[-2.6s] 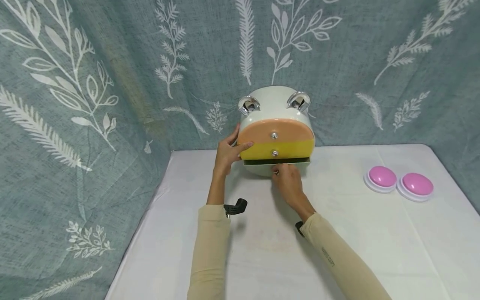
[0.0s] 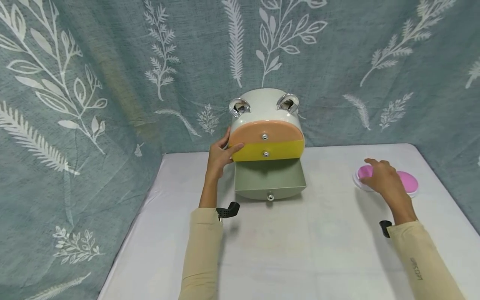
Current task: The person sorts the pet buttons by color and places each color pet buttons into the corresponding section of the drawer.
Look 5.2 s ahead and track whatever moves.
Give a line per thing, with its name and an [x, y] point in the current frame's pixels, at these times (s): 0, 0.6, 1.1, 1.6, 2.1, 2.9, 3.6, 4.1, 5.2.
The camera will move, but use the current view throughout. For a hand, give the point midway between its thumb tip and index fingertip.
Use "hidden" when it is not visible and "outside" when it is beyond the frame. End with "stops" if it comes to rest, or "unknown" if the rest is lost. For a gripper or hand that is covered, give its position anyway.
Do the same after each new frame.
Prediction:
pink pet button with white base: [367, 177] [367, 177] [360, 174] [337, 170] [291, 167] [255, 177] [263, 180] stops
right hand: [351, 169] [347, 176] [340, 173] [317, 167] [276, 166] [242, 176] [245, 173] [270, 163] [381, 180]

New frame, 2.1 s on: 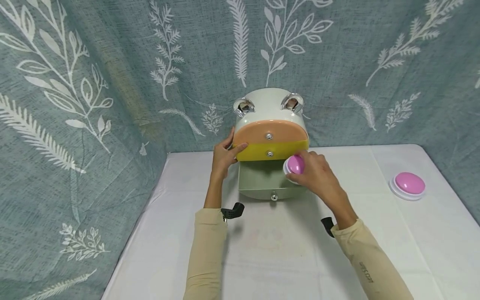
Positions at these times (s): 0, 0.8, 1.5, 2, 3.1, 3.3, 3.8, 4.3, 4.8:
pink pet button with white base: [296, 167] [259, 177] [267, 180] stops
pink pet button with white base: [409, 185] [409, 185] [409, 185] [409, 185] [408, 184] [407, 184] [395, 182] [330, 168] [294, 173]
right hand: [280, 166] [246, 176] [249, 173] [274, 163] [386, 181] [388, 179] [376, 177] [313, 166] [278, 173]

